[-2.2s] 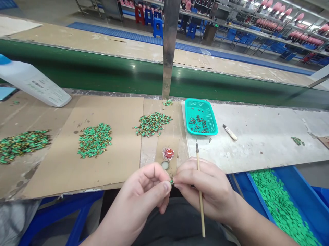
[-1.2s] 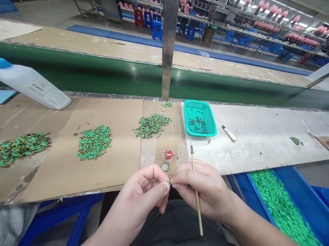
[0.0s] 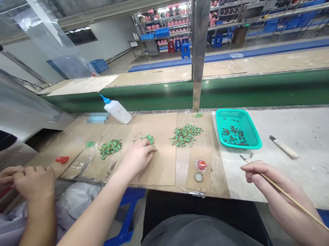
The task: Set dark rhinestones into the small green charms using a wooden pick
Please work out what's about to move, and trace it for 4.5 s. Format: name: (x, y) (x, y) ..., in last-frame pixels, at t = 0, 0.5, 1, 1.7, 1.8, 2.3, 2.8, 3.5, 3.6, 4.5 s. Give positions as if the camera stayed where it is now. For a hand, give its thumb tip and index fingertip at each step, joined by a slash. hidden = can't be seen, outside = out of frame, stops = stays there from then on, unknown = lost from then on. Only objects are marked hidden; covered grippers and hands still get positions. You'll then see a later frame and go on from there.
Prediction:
wooden pick with dark tip: (283, 192) (248, 164) (232, 159) (233, 162) (238, 165) (248, 183) (247, 185) (259, 189) (258, 189) (256, 188)
small green charm: hidden (173, 158) (187, 167) (191, 169) (193, 172) (201, 187) (201, 188) (201, 193) stops
left hand: (158, 151)/(155, 150) (174, 158)/(172, 158) (189, 168)/(184, 171) (195, 169)/(190, 176) (196, 171)/(192, 179) (205, 184)/(200, 193) (204, 185)/(200, 194) (202, 189)/(200, 197) stops
right hand: (251, 172)/(244, 173) (231, 161)/(225, 162) (218, 156)/(221, 162) (218, 162)/(221, 164) (222, 165)/(225, 167) (223, 188)/(230, 187) (221, 189)/(226, 188) (219, 197)/(227, 200) (220, 195)/(226, 198) (220, 193)/(229, 197)

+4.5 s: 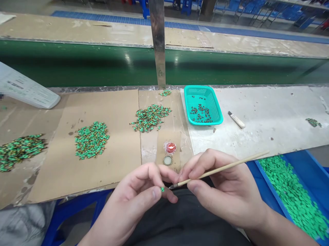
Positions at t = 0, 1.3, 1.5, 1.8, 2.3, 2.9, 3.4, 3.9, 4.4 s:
wooden pick with dark tip: (218, 170) (239, 110) (206, 107) (194, 106) (201, 106) (209, 185) (208, 190) (206, 192) (213, 191)
small green charm: (162, 190) hidden hidden hidden (152, 162) (170, 183) (170, 186) stops
right hand: (184, 184)/(193, 188) (224, 95)/(208, 100) (193, 106)/(195, 107) (187, 110)/(187, 106) (189, 105)/(190, 107) (175, 181)/(175, 188) (173, 187)/(173, 194) (175, 190)/(169, 198) (175, 185)/(177, 191)

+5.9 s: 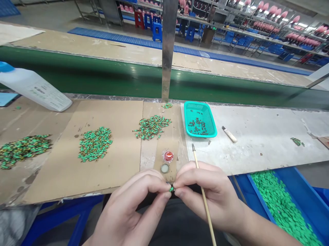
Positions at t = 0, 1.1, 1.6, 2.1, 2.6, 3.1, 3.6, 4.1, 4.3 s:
wooden pick with dark tip: (204, 195) (202, 183) (211, 174) (211, 173) (210, 176) (208, 176) (215, 173) (220, 165) (218, 165)
small green charm: (172, 189) (172, 175) hidden hidden hidden hidden hidden hidden hidden
tiny dark rhinestone: (174, 189) (175, 176) hidden hidden hidden hidden hidden hidden hidden
left hand: (161, 194)/(167, 198) (164, 172)/(166, 180) (157, 125)/(153, 127) unknown
right hand: (174, 190)/(173, 196) (180, 176)/(179, 182) (192, 165)/(191, 171) (193, 164)/(193, 171) (192, 166)/(191, 173) (190, 166)/(189, 174) (200, 160)/(188, 167) (211, 152)/(194, 158) (200, 154)/(195, 156)

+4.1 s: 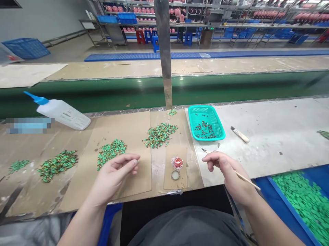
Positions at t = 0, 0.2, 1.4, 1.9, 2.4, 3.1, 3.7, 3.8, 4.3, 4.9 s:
wooden pick with dark tip: (231, 169) (230, 170) (216, 151) (203, 151) (202, 153) (208, 158) (213, 174) (213, 174) (215, 176) (220, 179)
small green charm: hidden (146, 170) (157, 172) (165, 176) (164, 173) (168, 174) (175, 188) (175, 188) (175, 191) (175, 194)
left hand: (143, 160)/(139, 160) (151, 172)/(146, 168) (163, 171)/(156, 178) (166, 177)/(161, 179) (167, 172)/(164, 179) (172, 171)/(168, 181) (177, 184)/(174, 193) (177, 184)/(174, 194) (176, 188)/(175, 195) (175, 189)/(174, 197)
right hand: (220, 156)/(204, 163) (209, 159)/(204, 161) (202, 151)/(199, 154) (194, 153)/(195, 156) (190, 155)/(194, 157) (194, 160)/(198, 162) (197, 184)/(199, 181) (196, 184)/(199, 181) (196, 187)/(197, 185) (196, 191)/(197, 190)

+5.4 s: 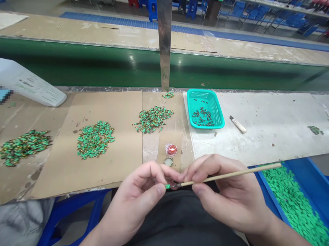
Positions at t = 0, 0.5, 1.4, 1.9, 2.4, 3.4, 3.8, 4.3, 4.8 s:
wooden pick with dark tip: (226, 176) (224, 172) (279, 144) (199, 111) (207, 113) (215, 183) (216, 186) (218, 181) (215, 180)
small green charm: (168, 187) (167, 188) (157, 176) (155, 174) (153, 172) (180, 181) (181, 179) (178, 176) (177, 177)
left hand: (170, 180)/(165, 190) (168, 182)/(165, 191) (157, 170)/(152, 180) unknown
right hand: (190, 186)/(193, 191) (192, 183)/(196, 187) (227, 135)/(224, 137) (188, 115)/(189, 113) (193, 113)/(193, 116) (184, 179)/(186, 186) (184, 181)/(187, 188) (183, 172)/(183, 182) (180, 175)/(185, 188)

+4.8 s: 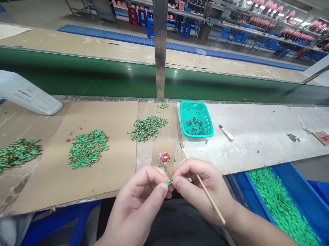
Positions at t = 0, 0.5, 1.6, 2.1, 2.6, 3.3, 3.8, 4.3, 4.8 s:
wooden pick with dark tip: (202, 184) (201, 183) (198, 182) (211, 168) (224, 178) (217, 164) (191, 147) (189, 150) (195, 154)
small green charm: hidden hidden hidden hidden hidden hidden (147, 165) (153, 170) (154, 171)
left hand: (167, 179)/(167, 193) (167, 180)/(168, 193) (167, 180)/(168, 193) (155, 131)/(153, 130) (112, 138)/(108, 132) (107, 141)/(102, 145) (148, 163)/(145, 170) (155, 169)/(150, 177) (157, 168)/(153, 179)
right hand: (172, 181)/(176, 193) (170, 182)/(173, 193) (172, 181)/(174, 193) (187, 160)/(187, 169) (215, 162)/(200, 165) (197, 155)/(189, 154) (184, 147)/(184, 152) (180, 149)/(181, 153) (183, 155)/(185, 158)

